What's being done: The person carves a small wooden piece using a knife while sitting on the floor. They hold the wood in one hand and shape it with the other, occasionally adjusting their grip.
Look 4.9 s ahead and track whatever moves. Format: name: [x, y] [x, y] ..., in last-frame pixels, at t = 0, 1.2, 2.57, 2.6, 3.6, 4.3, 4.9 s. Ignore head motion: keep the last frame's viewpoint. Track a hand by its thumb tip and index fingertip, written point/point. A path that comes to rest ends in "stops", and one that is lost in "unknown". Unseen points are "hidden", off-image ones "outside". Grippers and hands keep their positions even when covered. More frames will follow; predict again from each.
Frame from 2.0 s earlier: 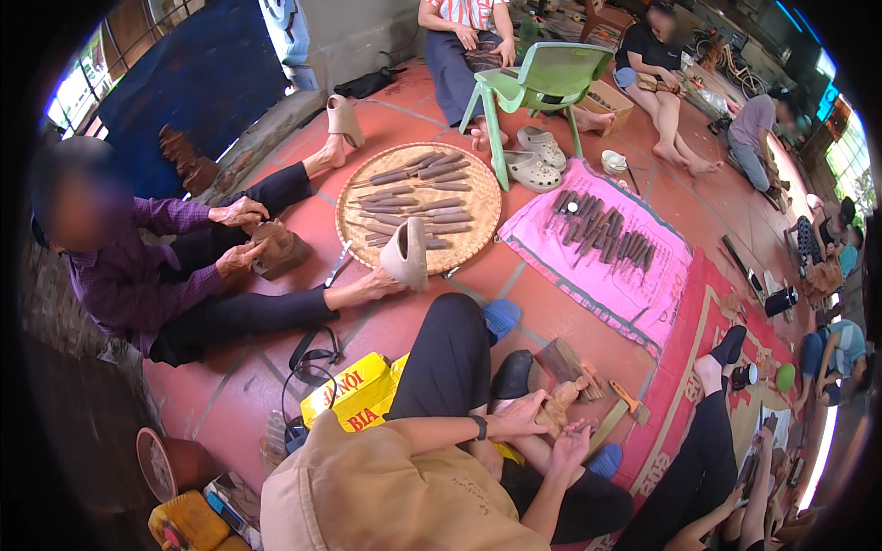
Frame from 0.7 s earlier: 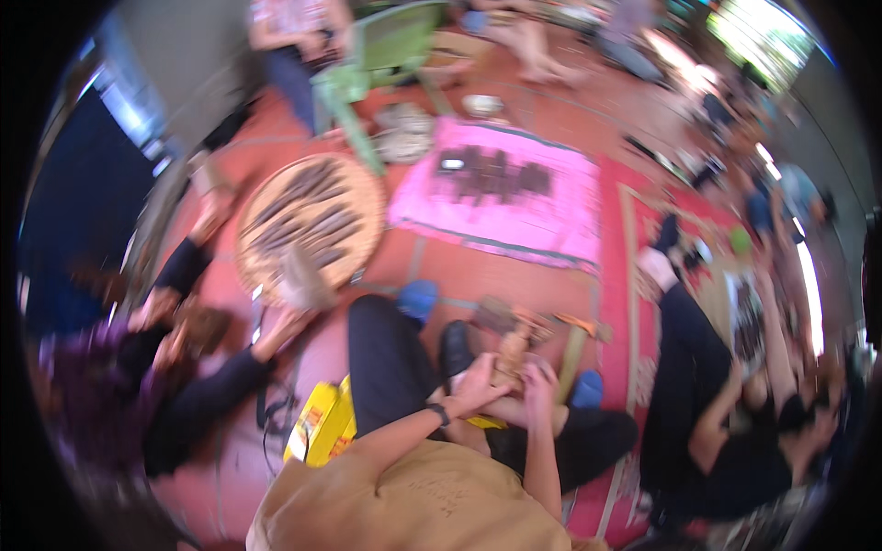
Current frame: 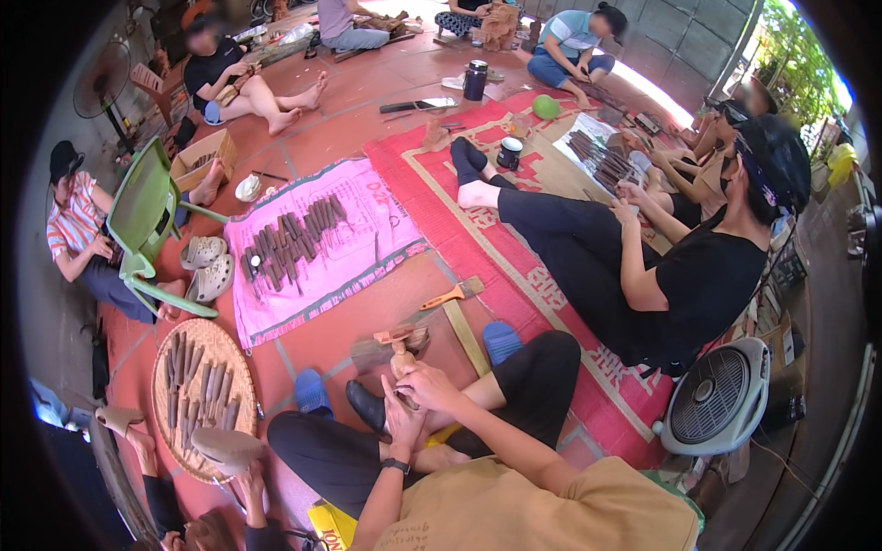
small carving knife: [407, 401] [401, 395] [403, 396] [403, 396] [411, 395] [421, 370] hidden
right hand: [403, 391]/[400, 386] [397, 382]/[397, 380] [399, 380]/[402, 379] [399, 380]/[402, 379] [406, 383]/[405, 378] [411, 371]/[407, 371] [409, 387]/[403, 382]

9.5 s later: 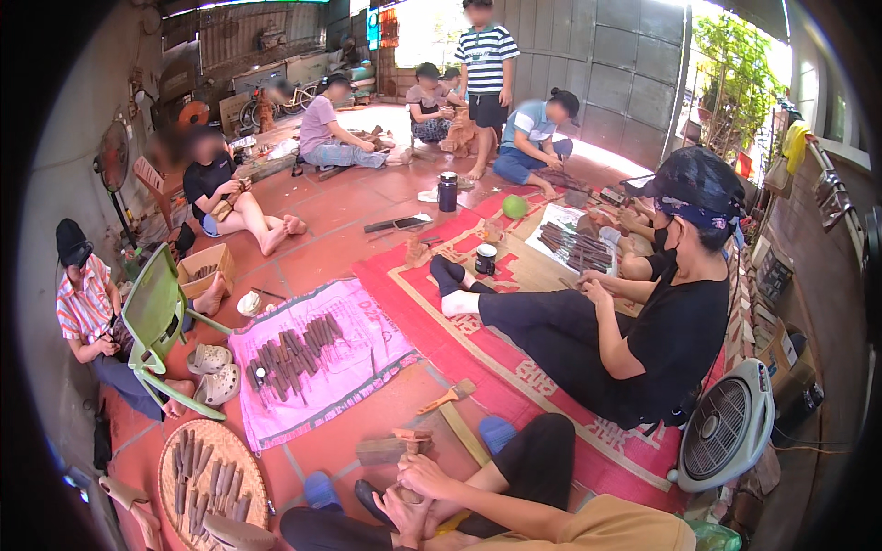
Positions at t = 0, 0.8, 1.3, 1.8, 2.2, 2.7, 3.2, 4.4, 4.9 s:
right hand: [405, 483]/[406, 481] [408, 481]/[410, 480] [407, 478]/[407, 475] [407, 477]/[407, 477] [407, 477]/[405, 476] [403, 467]/[405, 467] [427, 262]/[444, 237] [409, 481]/[408, 481] [413, 479]/[406, 479]

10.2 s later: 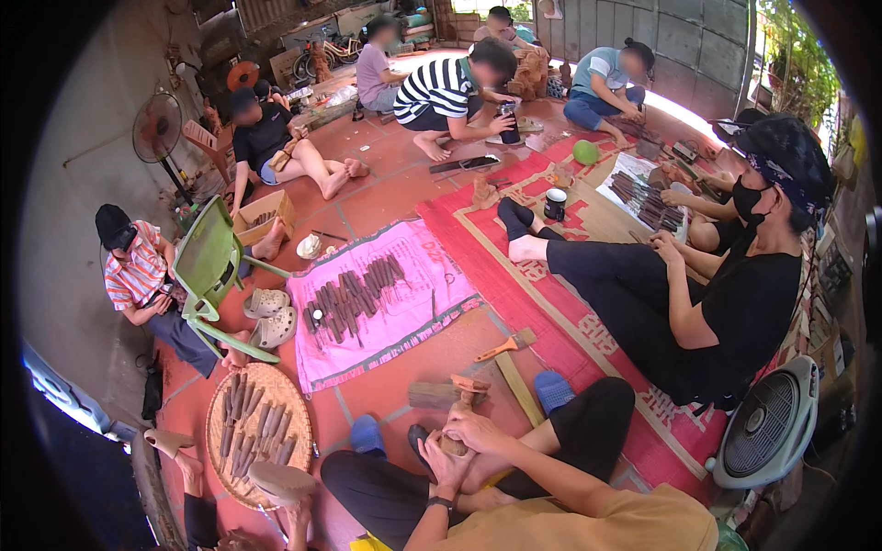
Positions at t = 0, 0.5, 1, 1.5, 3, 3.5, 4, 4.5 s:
right hand: [454, 434]/[447, 429] [455, 430]/[450, 427] [455, 433]/[448, 429] [484, 375]/[476, 357] [452, 430]/[449, 422] stops

